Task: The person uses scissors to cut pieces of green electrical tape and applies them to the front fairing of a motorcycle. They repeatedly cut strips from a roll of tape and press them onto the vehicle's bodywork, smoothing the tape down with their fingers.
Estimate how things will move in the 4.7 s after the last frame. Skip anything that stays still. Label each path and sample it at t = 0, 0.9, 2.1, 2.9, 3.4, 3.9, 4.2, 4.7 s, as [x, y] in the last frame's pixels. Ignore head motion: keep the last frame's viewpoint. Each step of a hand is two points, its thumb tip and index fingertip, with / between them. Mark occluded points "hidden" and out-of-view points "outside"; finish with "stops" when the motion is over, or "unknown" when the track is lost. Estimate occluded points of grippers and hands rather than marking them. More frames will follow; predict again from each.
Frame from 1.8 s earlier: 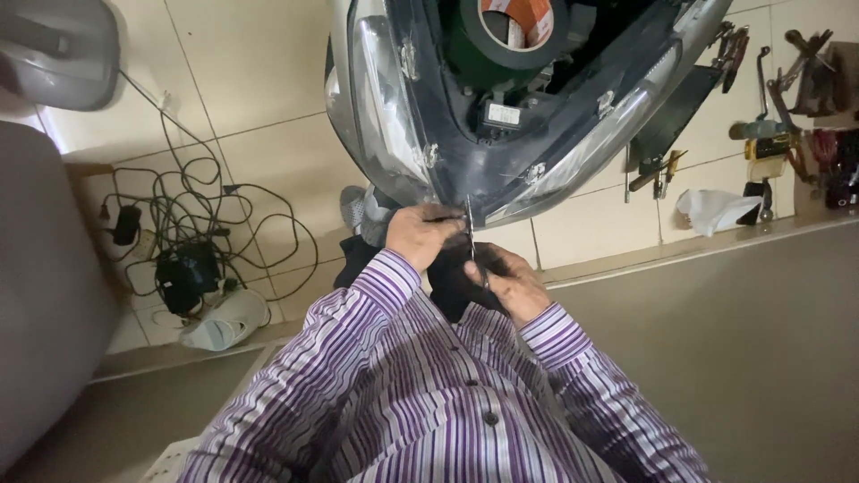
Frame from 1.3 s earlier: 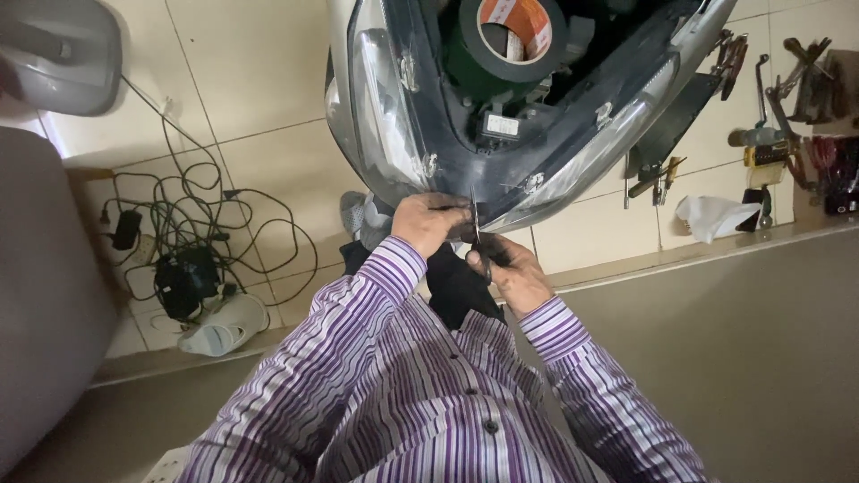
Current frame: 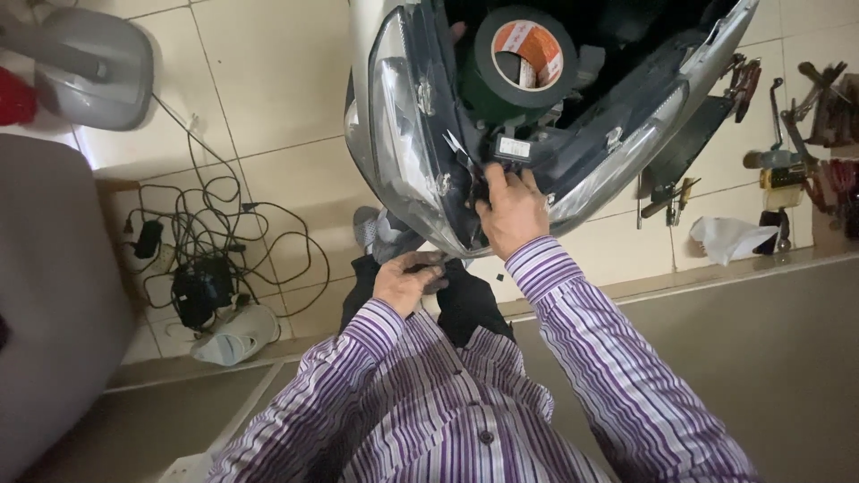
small dark piece of tape: [440, 264] [443, 236] [470, 252] [474, 269] [478, 262] [475, 254] [477, 251] [476, 246]
left hand: [451, 272]/[443, 256] [454, 242]/[444, 228] [472, 258]/[466, 238] [481, 277]/[472, 263] [483, 261]/[474, 256] [475, 249]/[461, 247] [473, 245]/[463, 244] [472, 245]/[465, 240]
right hand: [482, 203]/[492, 176] [485, 207]/[491, 179] [465, 253]/[469, 246] [467, 273]/[474, 266] [478, 256]/[483, 256] [476, 253]/[480, 255] [475, 291]/[474, 251] [481, 239]/[481, 244]

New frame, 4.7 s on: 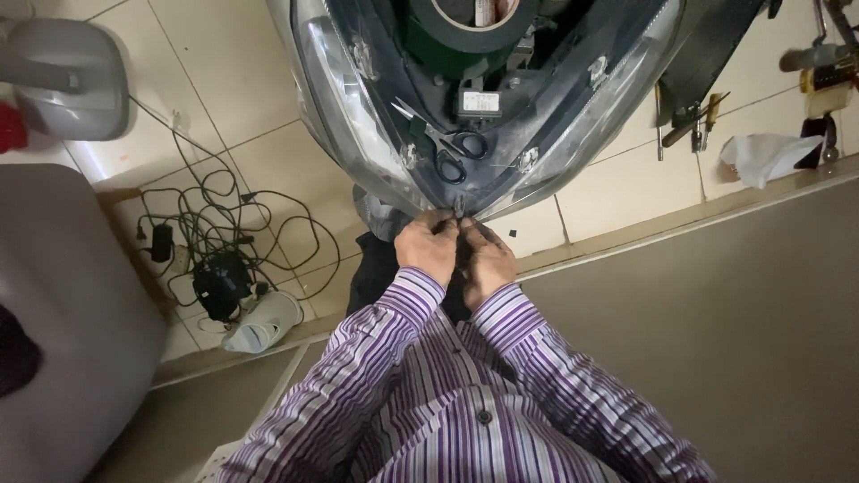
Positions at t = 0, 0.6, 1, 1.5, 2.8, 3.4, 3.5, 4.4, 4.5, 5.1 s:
right hand: [459, 213]/[464, 216] [438, 229]/[442, 214] [452, 213]/[453, 210] [449, 216]/[454, 208] [463, 221]/[450, 217] [460, 216]/[462, 213] [456, 212]/[461, 209] [464, 225]/[463, 220] [472, 226]/[468, 221] [458, 220]/[462, 215]

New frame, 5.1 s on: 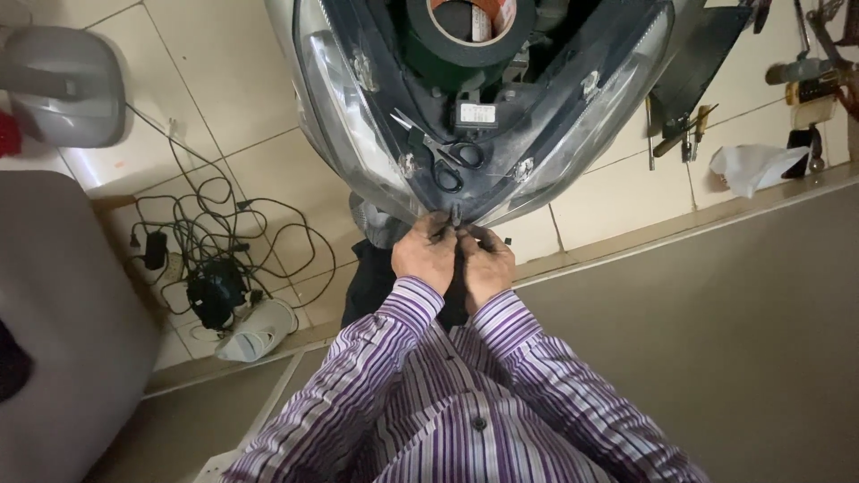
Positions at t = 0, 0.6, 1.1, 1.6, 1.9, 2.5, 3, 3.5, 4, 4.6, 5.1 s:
small dark piece of tape: [456, 228] [458, 225] [460, 233] [524, 242] [513, 235] [498, 226] hidden hidden hidden hidden hidden
small green strip of tape: [415, 137] [415, 137] [415, 137] [415, 137] [417, 140] [438, 162] [468, 198] [480, 212] [460, 229] [456, 225] [455, 223]
left hand: [452, 226]/[447, 218] [451, 223]/[446, 214] [454, 234]/[445, 230] [427, 164]/[400, 135] [417, 155]/[409, 128] [444, 162]/[435, 150] [475, 207]/[462, 185] [480, 216]/[471, 200] [446, 233]/[435, 224] [451, 222]/[444, 220] [450, 223]/[448, 218]
right hand: [455, 229]/[460, 223] [461, 228]/[462, 222] [468, 241]/[464, 236] [529, 250]/[528, 248] [520, 242]/[521, 239] [504, 222]/[504, 221] [512, 216]/[510, 217] [498, 225]/[499, 219] [486, 235]/[487, 236] [461, 232]/[463, 233] [464, 228]/[462, 223]

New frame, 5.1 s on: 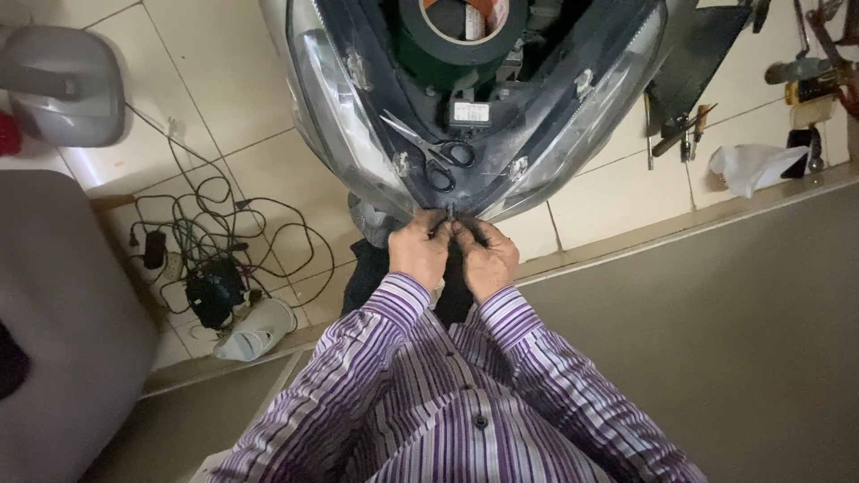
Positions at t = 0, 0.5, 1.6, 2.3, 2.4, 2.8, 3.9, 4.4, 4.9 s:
left hand: [444, 220]/[442, 215] [443, 219]/[439, 214] [451, 220]/[443, 214] [438, 218]/[432, 222] [425, 218]/[411, 193] [399, 213]/[403, 168] [459, 234]/[458, 220] [472, 235]/[465, 225] [416, 81]/[382, 35]
right hand: [457, 225]/[456, 220] [452, 218]/[454, 221] [458, 218]/[456, 225] [455, 217]/[457, 230] [456, 222]/[455, 229] [461, 224]/[460, 226] [454, 253]/[454, 242] [491, 256]/[491, 251] [593, 280]/[602, 292]

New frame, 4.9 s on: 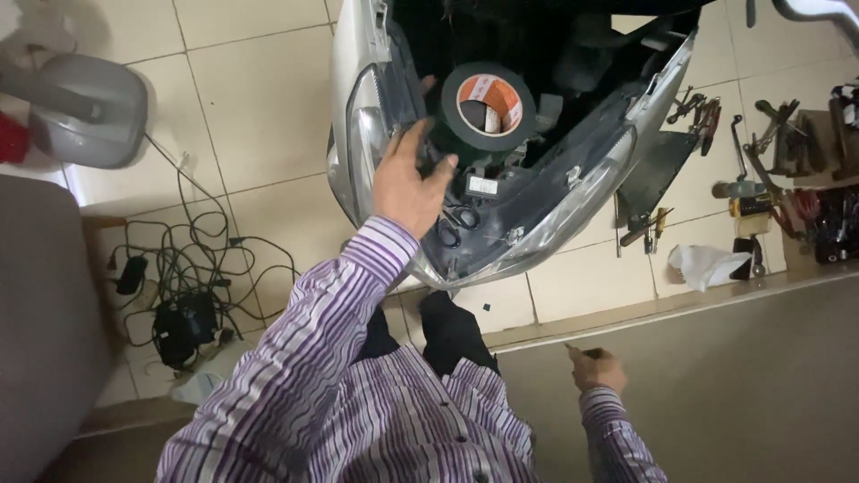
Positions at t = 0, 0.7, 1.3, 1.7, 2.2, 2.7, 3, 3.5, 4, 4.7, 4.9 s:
black-handled scissors: [448, 217] [448, 217] hidden hidden hidden [446, 222] [451, 219] [500, 264] [477, 253] [474, 234] [472, 231]
roll of green tape: [485, 111] [485, 111] [489, 124] [508, 125] [510, 126] [489, 111] [492, 113] [513, 147] stops
left hand: [451, 155]/[427, 119] [446, 146]/[425, 121] [452, 171]/[446, 161] [461, 194]/[460, 183] [469, 178]/[447, 162] [465, 152]/[438, 129] [463, 157]/[432, 115] [464, 189]/[452, 151] [456, 189]/[446, 154] [453, 191]/[437, 165] [452, 194]/[436, 167]
right hand: [570, 345]/[577, 359] [499, 209]/[526, 168] [483, 183]/[496, 153] [485, 181]/[507, 159] [489, 178]/[516, 150] [452, 244]/[458, 225] [452, 243]/[460, 214] [493, 308]/[491, 260] [480, 294]/[471, 254] [476, 263]/[465, 234] [469, 257]/[460, 233]

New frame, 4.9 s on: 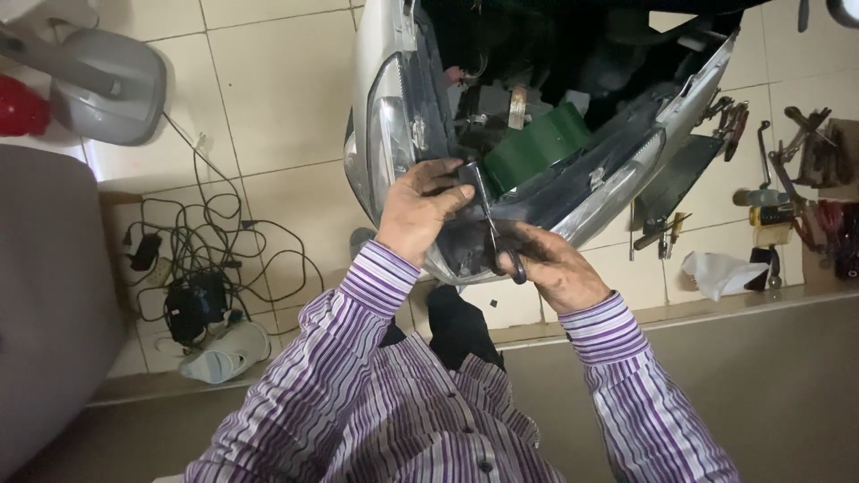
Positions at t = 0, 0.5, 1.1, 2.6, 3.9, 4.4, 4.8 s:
black-handled scissors: [493, 228] [491, 224] [490, 226] [475, 221] [470, 217] stops
roll of green tape: [536, 148] [535, 147] [530, 151] [516, 149] stops
left hand: [474, 190]/[459, 161] [472, 191]/[453, 165] [477, 195]/[456, 175] [458, 205]/[442, 184] [460, 205]/[449, 186] [466, 199]/[456, 186] [459, 202]/[449, 188]
right hand: [489, 256]/[480, 231] [487, 253]/[480, 234] [478, 252]/[476, 241] [467, 233]/[465, 240] [464, 236]/[462, 236] [458, 231]/[463, 244] [467, 230]/[466, 240]

